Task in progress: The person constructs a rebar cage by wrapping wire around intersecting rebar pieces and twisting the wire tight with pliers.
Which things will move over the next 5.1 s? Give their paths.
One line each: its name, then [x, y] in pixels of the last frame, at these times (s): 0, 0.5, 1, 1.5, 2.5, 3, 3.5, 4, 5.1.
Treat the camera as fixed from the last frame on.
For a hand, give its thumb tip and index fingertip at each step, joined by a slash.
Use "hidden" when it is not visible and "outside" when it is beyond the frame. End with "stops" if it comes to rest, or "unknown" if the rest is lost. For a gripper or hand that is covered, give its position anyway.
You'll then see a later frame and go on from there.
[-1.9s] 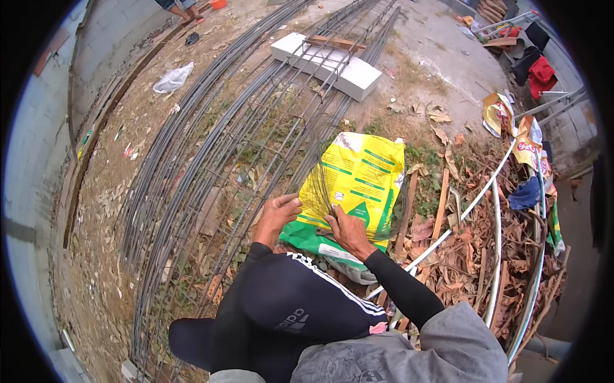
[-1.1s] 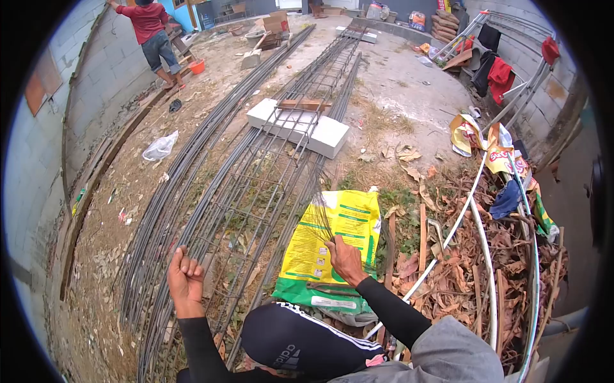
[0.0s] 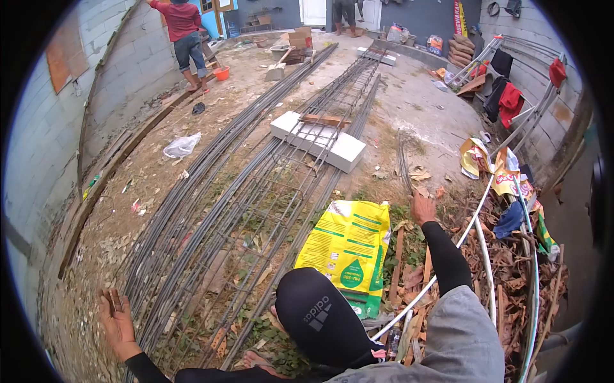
bundle of thin tie wires: [405, 169] [382, 183] stops
single strand of tie wire: [104, 293] [128, 269] [169, 258] [165, 271] [173, 286] [179, 286] [170, 297] [140, 291] [102, 332]
left hand: [102, 298]/[100, 288] [116, 281]/[114, 271] [150, 303]/[163, 313] [123, 337]/[128, 332] [164, 302]/[177, 303] [179, 299]/[192, 300] [173, 302]/[178, 296] [135, 301]/[140, 295] unknown
right hand: [408, 197]/[417, 192] [171, 256]/[182, 270] [190, 199]/[185, 210] [208, 186]/[214, 211] [164, 260]/[165, 245] [172, 273]/[172, 270] [166, 290]/[164, 289] [144, 281]/[142, 275] [162, 314]/[152, 312]

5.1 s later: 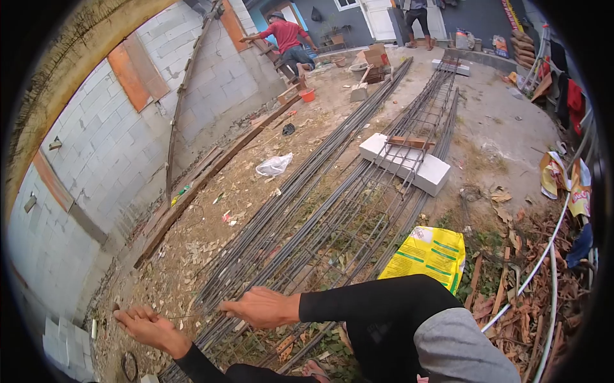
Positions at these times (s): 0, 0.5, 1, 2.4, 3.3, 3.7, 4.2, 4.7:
single strand of tie wire: [178, 316] [178, 318] [186, 331] [218, 305] [265, 273] [285, 284] [310, 280] [295, 266]
left hand: [113, 313]/[114, 301] [107, 320]/[107, 312] [116, 336]/[115, 330] [158, 300]/[158, 294] [254, 276]/[261, 275] [282, 288]/[293, 290] [303, 293]/[307, 298] [280, 274]/[280, 277]
right hand: [239, 311]/[231, 308] [252, 307]/[249, 301] [256, 315]/[266, 309] [275, 311]/[259, 303] [284, 275]/[272, 268] [295, 281]/[290, 280] [321, 261]/[321, 263] [306, 253]/[304, 253]

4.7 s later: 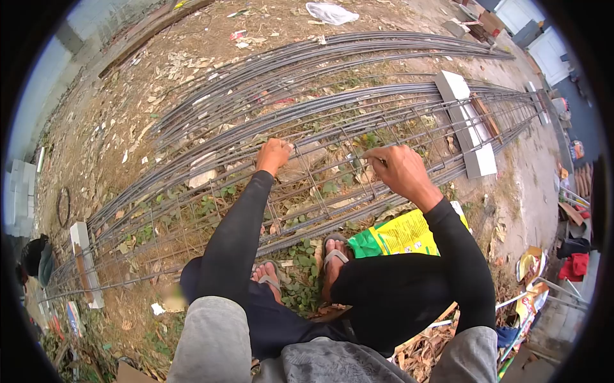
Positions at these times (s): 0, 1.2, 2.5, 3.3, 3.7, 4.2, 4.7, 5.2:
single strand of tie wire: [328, 153] [295, 139] [291, 139] [294, 139] [289, 147] [304, 154] [300, 151] [300, 150]
left hand: [291, 144]/[287, 147] [296, 145]/[297, 144] [297, 145]/[294, 145] [295, 139]/[298, 142] [297, 141]/[296, 141] [311, 143]/[313, 146] [304, 146]/[297, 149] [308, 144]/[307, 153]
right hand: [376, 160]/[369, 155] [299, 130]/[302, 130] [300, 145]/[298, 140] [293, 134]/[299, 130] [293, 154]/[296, 154] [300, 166]/[302, 166] [303, 166]/[304, 163] [296, 171]/[293, 158]

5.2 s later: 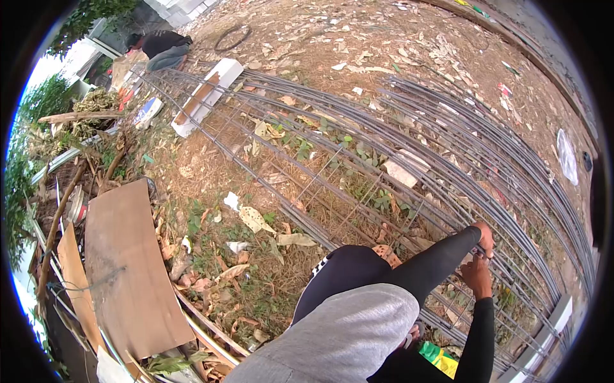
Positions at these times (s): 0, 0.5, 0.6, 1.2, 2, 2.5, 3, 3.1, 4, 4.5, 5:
single strand of tie wire: [483, 256] [498, 254] [503, 240] [485, 237] [499, 237] [506, 267] [482, 236] [483, 241] [492, 255] stops
long-handled steel pliers: hidden hidden hidden hidden hidden hidden outside [409, 381] [533, 275] [517, 241] [515, 246]
left hand: [490, 258]/[481, 260] [489, 253]/[487, 247] [490, 252]/[486, 247] [486, 252]/[482, 250] [490, 253]/[486, 249] [490, 251]/[488, 249] [486, 236]/[482, 228] [488, 240]/[484, 231] [485, 260]/[484, 253] stops
right hand: [467, 268]/[474, 255] [502, 253]/[499, 259] [512, 231]/[511, 232] [478, 229]/[480, 235] [513, 215]/[504, 218] [526, 286]/[524, 277] outside outside [548, 288]/[542, 268] [527, 244]/[517, 237] [526, 244]/[522, 243]

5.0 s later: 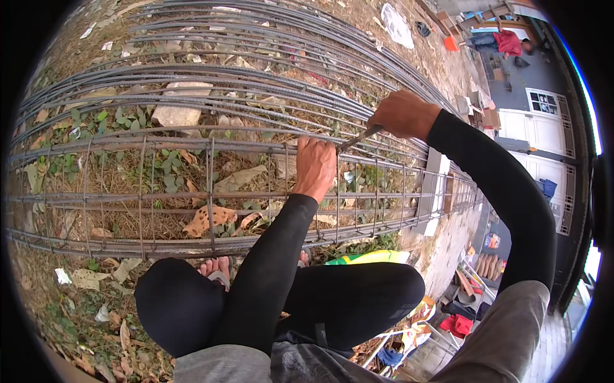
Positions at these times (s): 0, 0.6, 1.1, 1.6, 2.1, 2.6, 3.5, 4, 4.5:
long-handled steel pliers: [367, 133] [370, 144] [372, 142] [373, 147] [368, 132] [372, 142] [372, 146] [367, 135] [369, 146]
right hand: [382, 127]/[375, 127] [394, 150]/[382, 133] [391, 150]/[395, 146] [398, 163]/[401, 157] [382, 133]/[390, 113] [404, 149]/[398, 136] [392, 163]/[402, 156] [387, 132]/[387, 114] [407, 155]/[399, 142]

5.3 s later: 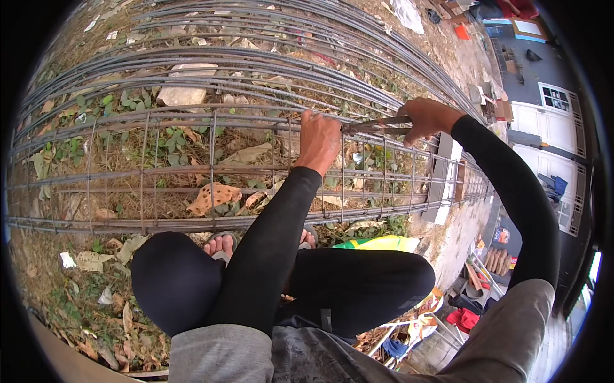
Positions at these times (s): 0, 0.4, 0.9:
right hand: [409, 141]/[408, 128] [408, 123]/[400, 103] [397, 135]/[409, 137]

